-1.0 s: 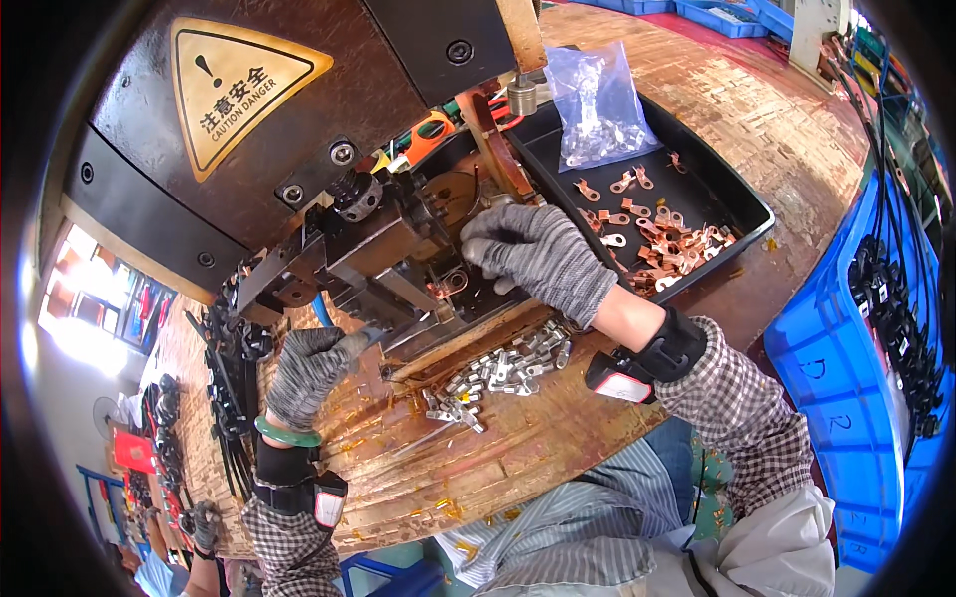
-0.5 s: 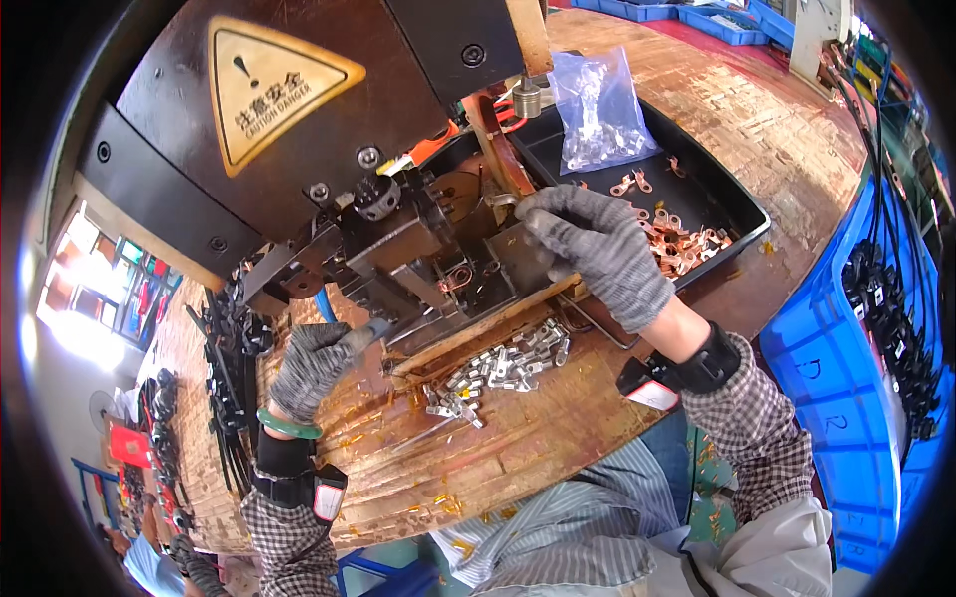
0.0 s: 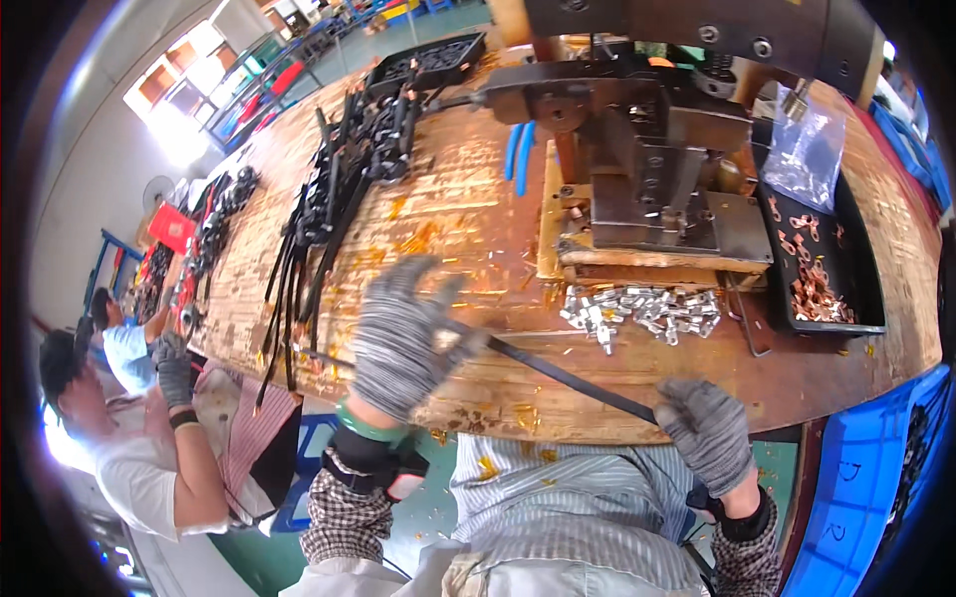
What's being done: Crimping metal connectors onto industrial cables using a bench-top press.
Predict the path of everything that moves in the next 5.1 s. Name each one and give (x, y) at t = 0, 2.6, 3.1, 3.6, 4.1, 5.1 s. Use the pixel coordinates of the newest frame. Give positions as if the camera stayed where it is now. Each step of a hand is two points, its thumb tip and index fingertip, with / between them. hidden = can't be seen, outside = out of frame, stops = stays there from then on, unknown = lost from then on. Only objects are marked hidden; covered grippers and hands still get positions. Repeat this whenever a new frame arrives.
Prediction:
black two-lead cable with round clamp housing: hidden (372, 138) (424, 439) (474, 396) (484, 389) (483, 369)
left hand: (478, 335)/(459, 284) (380, 164)/(384, 142) (430, 439)/(465, 415) (522, 468)/(565, 396) (599, 452)/(606, 409) (615, 376)/(620, 349)

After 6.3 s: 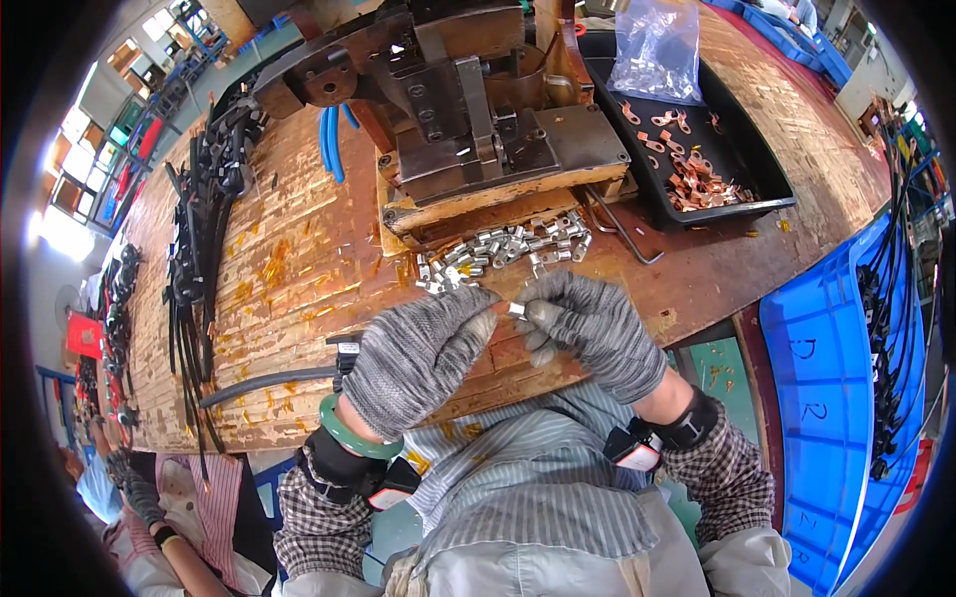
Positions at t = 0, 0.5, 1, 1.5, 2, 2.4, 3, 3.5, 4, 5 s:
black two-lead cable with round clamp housing: (348, 367) (347, 368) (356, 371) (364, 377) (363, 389) (299, 285) (304, 243) (306, 243) (307, 244) (371, 356)
silver ring lug: (518, 309) (522, 315) (515, 339) (515, 346) (532, 315) (501, 180) (486, 144) (482, 140) (481, 137) (598, 244)
left hand: (480, 336)/(494, 306) (494, 336)/(498, 302) (503, 360)/(501, 303) (472, 457)/(433, 428) (402, 391)/(354, 353) (334, 282)/(293, 255) (318, 243)/(281, 236) (327, 241)/(277, 238) (321, 243)/(284, 241) (365, 329)/(319, 314)
right hand: (539, 308)/(523, 303) (540, 308)/(524, 306) (536, 332)/(518, 326) (528, 334)/(515, 336) (550, 309)/(533, 302) (533, 177)/(523, 154) (502, 136)/(503, 125) (499, 131)/(499, 126) (501, 130)/(503, 130) (701, 200)/(692, 203)

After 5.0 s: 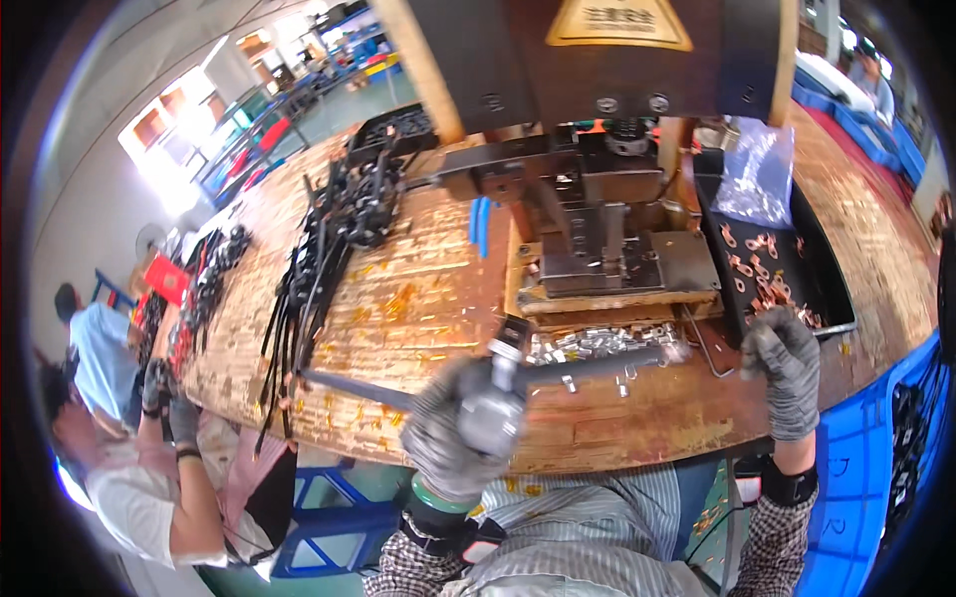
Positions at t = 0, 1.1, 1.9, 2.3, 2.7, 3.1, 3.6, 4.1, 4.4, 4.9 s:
black two-lead cable with round clamp housing: (490, 403) (611, 497) (403, 367) (381, 376) (392, 371) (412, 364) (404, 370) (416, 375) stops
copper ring lug: hidden hidden hidden hidden hidden hidden hidden (745, 345) (671, 409) (662, 401)
left hand: (491, 382)/(455, 361) (610, 542)/(649, 514) (403, 418)/(424, 393) (591, 438)/(600, 419) (583, 428)/(588, 409) (627, 445)/(628, 423) (637, 410)/(651, 392) (651, 423)/(672, 393) (634, 406)/(639, 387) (637, 403)/(636, 397)
right hand: (762, 324)/(756, 325) (610, 592)/(642, 547) (614, 459)/(613, 439) (631, 452)/(639, 440) (666, 414)/(633, 445) (663, 432)/(658, 408) (755, 300)/(759, 286) (759, 332)/(746, 320) (687, 409)/(684, 413) (686, 401)/(678, 390)

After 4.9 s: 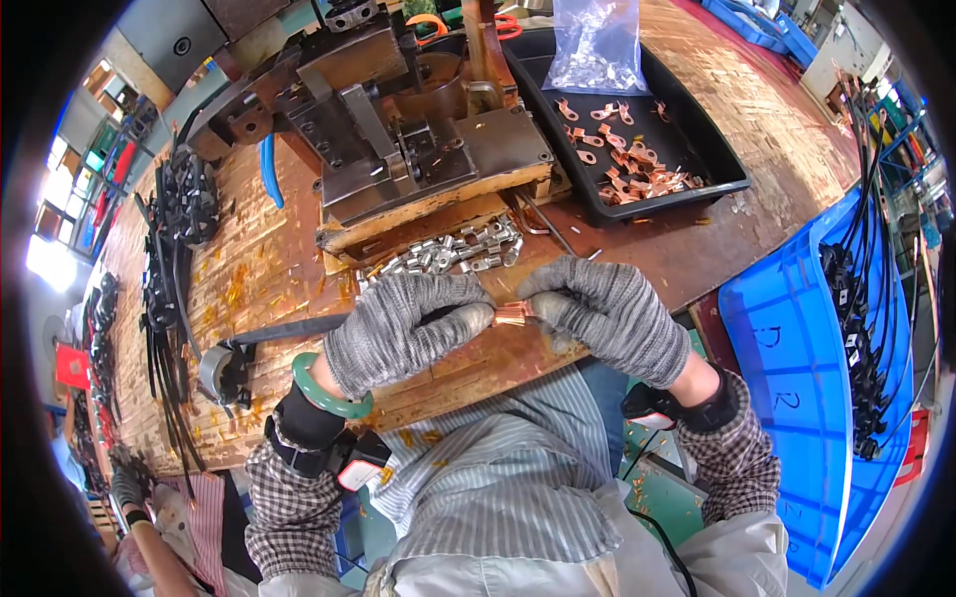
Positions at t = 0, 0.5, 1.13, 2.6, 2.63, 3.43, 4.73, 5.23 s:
black two-lead cable with round clamp housing: (224, 373) (224, 372) (256, 266) (210, 348) (211, 349) (168, 383) (100, 355) (100, 348)
copper ring lug: (515, 312) (517, 303) (438, 224) (490, 258) (493, 265) (547, 236) (409, 163) (408, 154)
left hand: (481, 322)/(483, 314) (482, 318)/(490, 286) (320, 261)/(319, 257) (389, 299)/(368, 289) (396, 301)/(375, 284) (175, 397)/(146, 364) (122, 371)/(96, 350) (121, 367)/(98, 347)
right hand: (545, 306)/(533, 294) (534, 311)/(528, 295) (465, 223)/(461, 217) (505, 263)/(500, 249) (506, 265)/(502, 253) (561, 230)/(553, 228) (432, 142)/(421, 135) (425, 133)/(420, 132)

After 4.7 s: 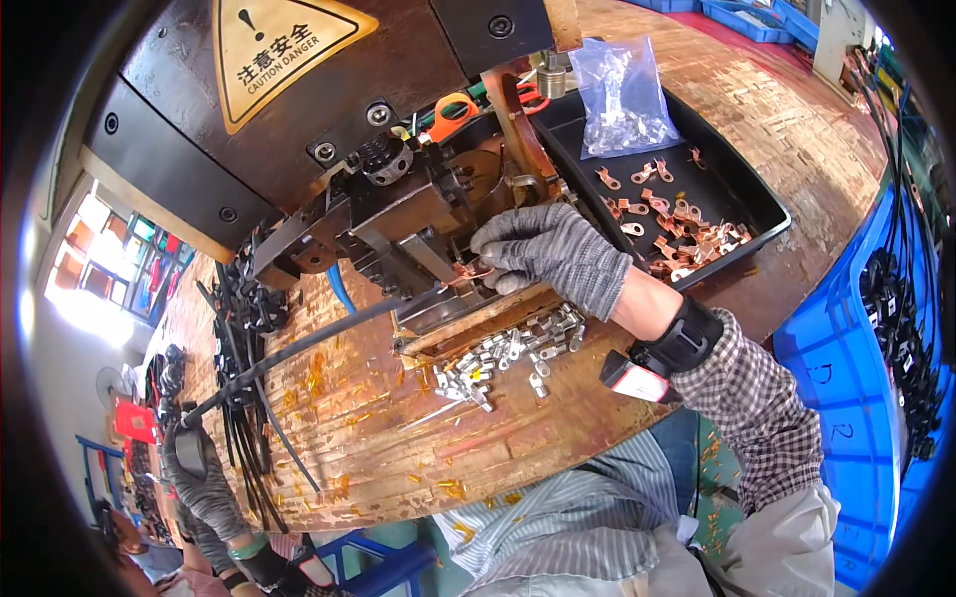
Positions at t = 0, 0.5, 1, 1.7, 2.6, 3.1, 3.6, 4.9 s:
black two-lead cable with round clamp housing: (190, 448) (189, 441) (190, 440) (287, 491) (923, 392) hidden hidden hidden
thick black cable with clamp housing: (266, 403) (266, 403) (266, 403) (266, 403) (266, 403) (266, 403) (280, 416) (394, 445)
copper ring lug: (469, 273) (466, 263) (462, 260) (795, 403) hidden hidden hidden hidden
left hand: (203, 447)/(174, 429) (202, 444)/(176, 425) (204, 443)/(175, 424) (303, 501)/(272, 465) (526, 531)/(521, 489) (513, 507)/(501, 476) (277, 403)/(288, 400) (361, 397)/(327, 346)
right hand: (487, 252)/(475, 244) (479, 243)/(473, 238) (535, 200)/(527, 201) (470, 507)/(449, 443) unknown

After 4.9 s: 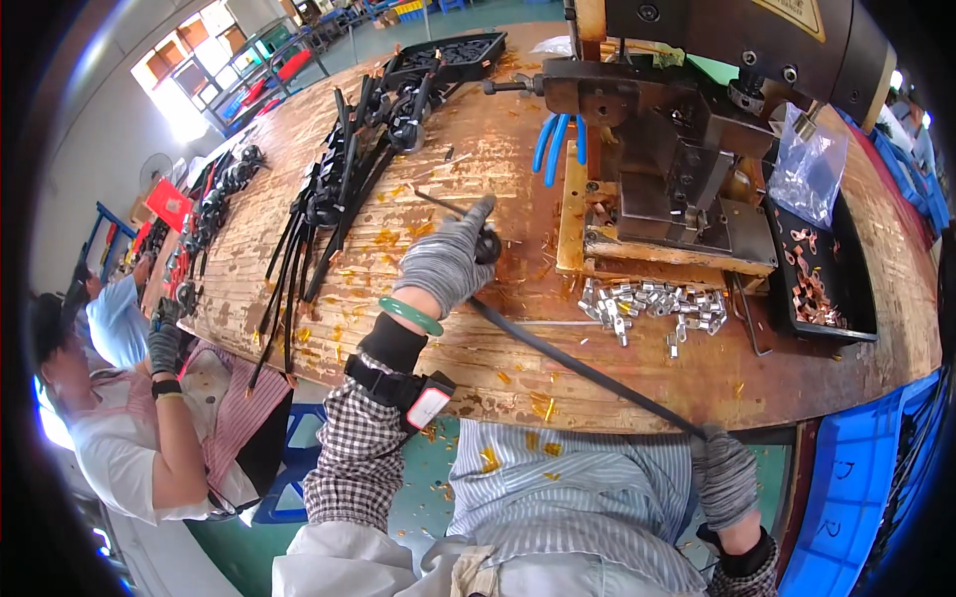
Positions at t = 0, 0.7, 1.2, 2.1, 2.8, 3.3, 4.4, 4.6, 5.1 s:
thick black cable with clamp housing: (515, 331) (490, 391) (507, 346) (513, 336) (507, 335) (495, 335) (573, 205) (574, 200) (575, 193)
copper ring lug: hidden hidden hidden hidden (690, 348) (688, 353) (695, 221) (689, 213) (692, 204)
left hand: (486, 271)/(479, 204) (631, 436)/(647, 404) (638, 393)/(653, 367) (646, 354)/(670, 330) (649, 356)/(665, 325) (640, 360)/(658, 327) (536, 217)/(534, 215) (534, 211)/(530, 210) (533, 204)/(527, 209)
right hand: (698, 446)/(699, 435) (655, 442)/(657, 426) (703, 375)/(672, 399) (792, 287)/(800, 281) (707, 345)/(696, 334) (709, 355)/(697, 339) (722, 218)/(709, 204) (714, 206)/(704, 197) (709, 197)/(700, 192)

